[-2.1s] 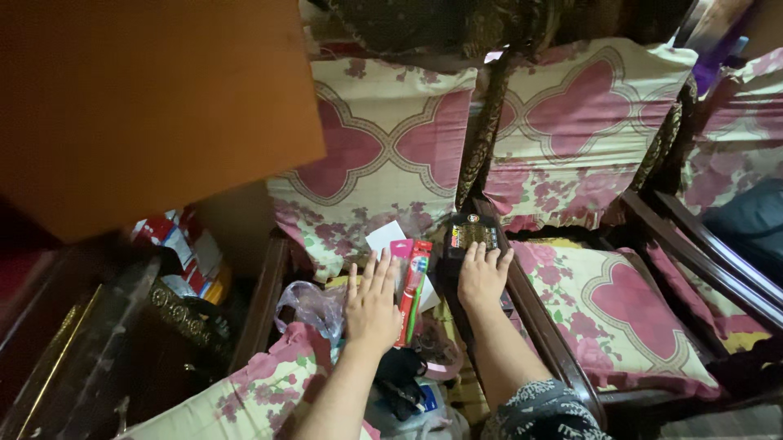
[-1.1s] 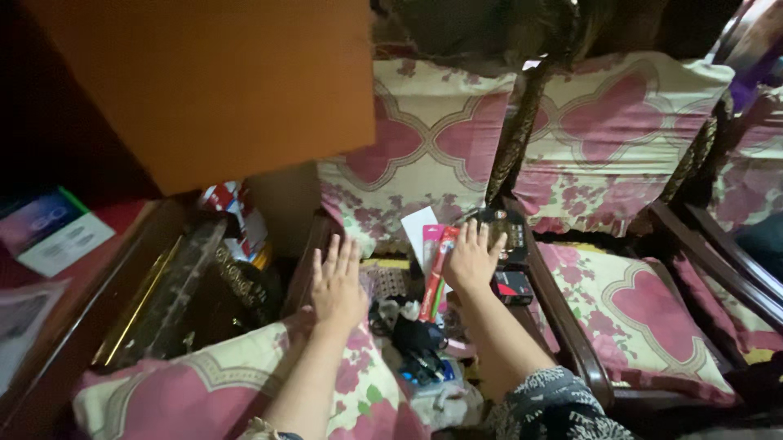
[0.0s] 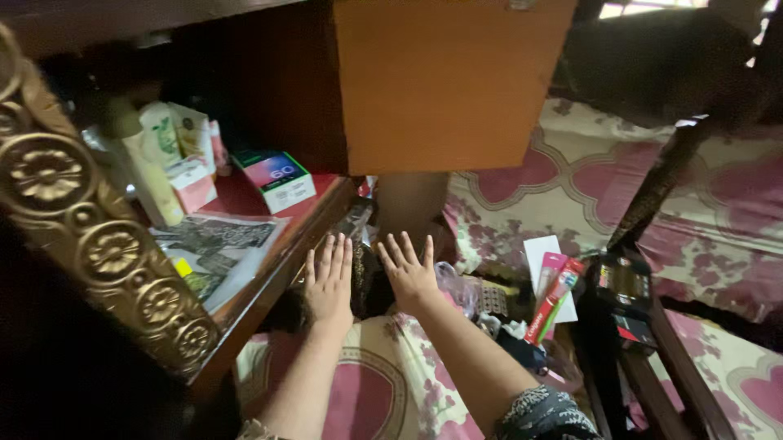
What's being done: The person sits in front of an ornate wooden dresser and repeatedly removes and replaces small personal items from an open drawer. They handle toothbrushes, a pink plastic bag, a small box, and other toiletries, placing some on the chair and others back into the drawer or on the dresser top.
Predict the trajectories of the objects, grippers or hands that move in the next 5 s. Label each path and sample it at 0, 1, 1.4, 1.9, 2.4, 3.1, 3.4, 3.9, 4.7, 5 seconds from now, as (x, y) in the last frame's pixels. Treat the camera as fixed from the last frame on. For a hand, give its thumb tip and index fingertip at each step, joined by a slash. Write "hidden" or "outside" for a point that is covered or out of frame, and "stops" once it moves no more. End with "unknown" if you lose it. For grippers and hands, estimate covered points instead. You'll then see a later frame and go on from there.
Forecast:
green phone box sleeve: (275, 180) (275, 180) (275, 180) (275, 180) (275, 180) (275, 180) (275, 180) (285, 174) (296, 176) (299, 175)
left hand: (346, 282)/(345, 237) (323, 243)/(281, 179) (317, 246)/(279, 183) (284, 213)/(273, 183) (287, 223)/(272, 179) (283, 222)/(274, 179) (286, 225)/(274, 182) (289, 229)/(273, 184) (291, 237)/(279, 183) (293, 232)/(288, 187)
right hand: (397, 284)/(378, 238) (369, 327)/(352, 244) (339, 226)/(335, 184) (275, 196)/(270, 162) (278, 200)/(277, 176) (276, 199)/(278, 175) (281, 197)/(284, 177) (285, 207)/(302, 166) (281, 212)/(317, 180) (285, 216)/(322, 184)

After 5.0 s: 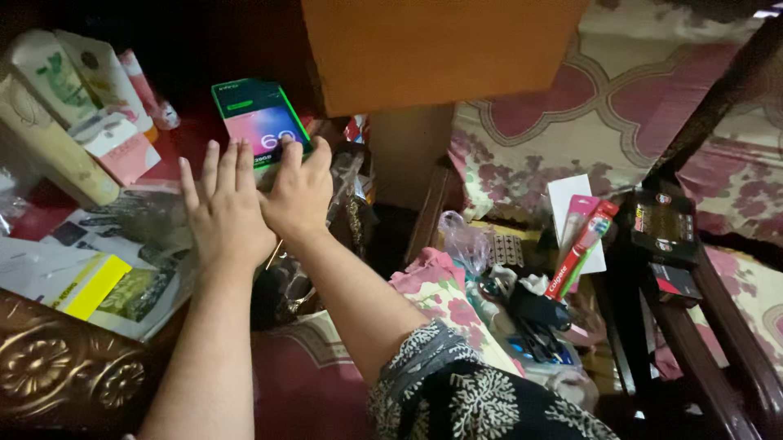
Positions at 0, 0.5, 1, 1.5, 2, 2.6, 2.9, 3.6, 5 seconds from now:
green phone box sleeve: (262, 123) (339, 168) (545, 165) (628, 177) (541, 189) (510, 204) (483, 214) (473, 197) (425, 216)
white inner phone box: hidden hidden hidden hidden (537, 110) (501, 138) (474, 150) hidden (526, 196)
left hand: (260, 205)/(242, 144) (310, 238)/(326, 186) (463, 229)/(505, 189) (527, 260)/(560, 207) (568, 206)/(465, 134) (524, 225)/(434, 159) (495, 222)/(406, 168) (412, 205)/(338, 190) (341, 207)/(340, 202)
right hand: (247, 182)/(292, 136) (312, 235)/(363, 183) (480, 229)/(548, 203) (615, 178)/(584, 181) (519, 239)/(537, 187) (493, 206)/(522, 148) (472, 206)/(491, 160) (550, 160)/(530, 148) (555, 176)/(529, 170)

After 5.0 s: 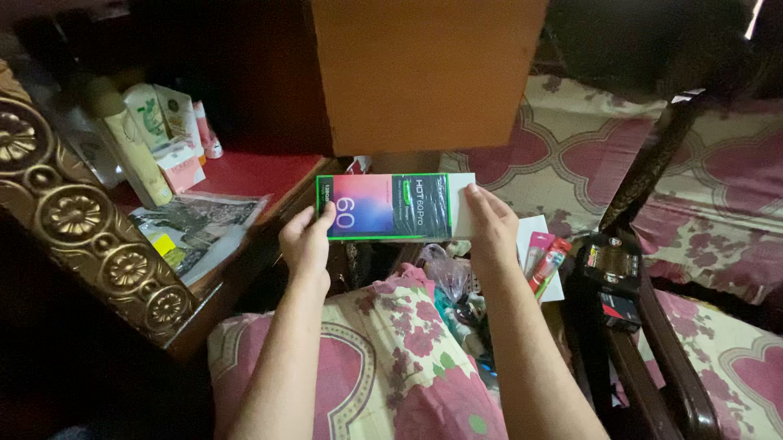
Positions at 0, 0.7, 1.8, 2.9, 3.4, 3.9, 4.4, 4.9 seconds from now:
green phone box sleeve: (384, 208) (374, 244) (354, 256) (369, 280) (358, 289) (325, 330) (340, 334) (340, 334)
white inner phone box: (460, 205) (428, 221) (435, 233) (461, 246) (462, 244) (456, 218) (346, 212) (333, 222)
left hand: (330, 206)/(330, 205) (402, 278)/(378, 196) (395, 295)/(374, 204) (423, 303)/(404, 237) (413, 307)/(389, 246) (407, 350)/(363, 276) (279, 246)/(346, 204) (286, 252)/(343, 216)
right hand: (475, 190)/(464, 189) (440, 204)/(431, 210) (465, 206)/(455, 211) (491, 211)/(487, 222) (497, 206)/(497, 217) (502, 180)/(500, 192) (410, 206)/(401, 208) (347, 261)/(345, 192)

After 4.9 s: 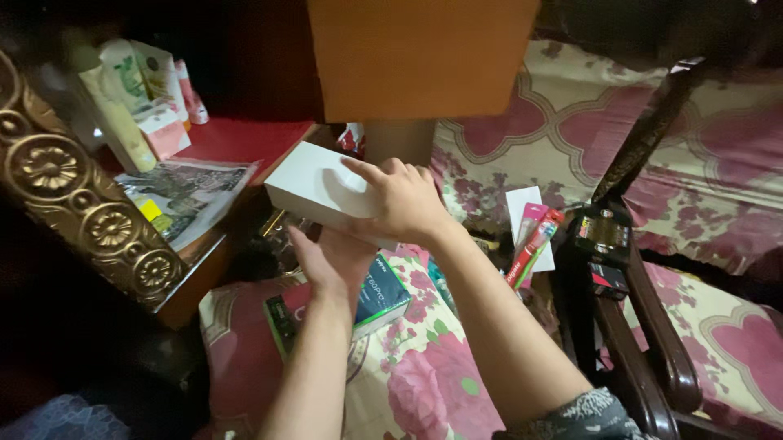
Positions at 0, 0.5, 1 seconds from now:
left hand: (287, 222)/(345, 186) (295, 198)/(342, 173) (288, 204)/(332, 174)

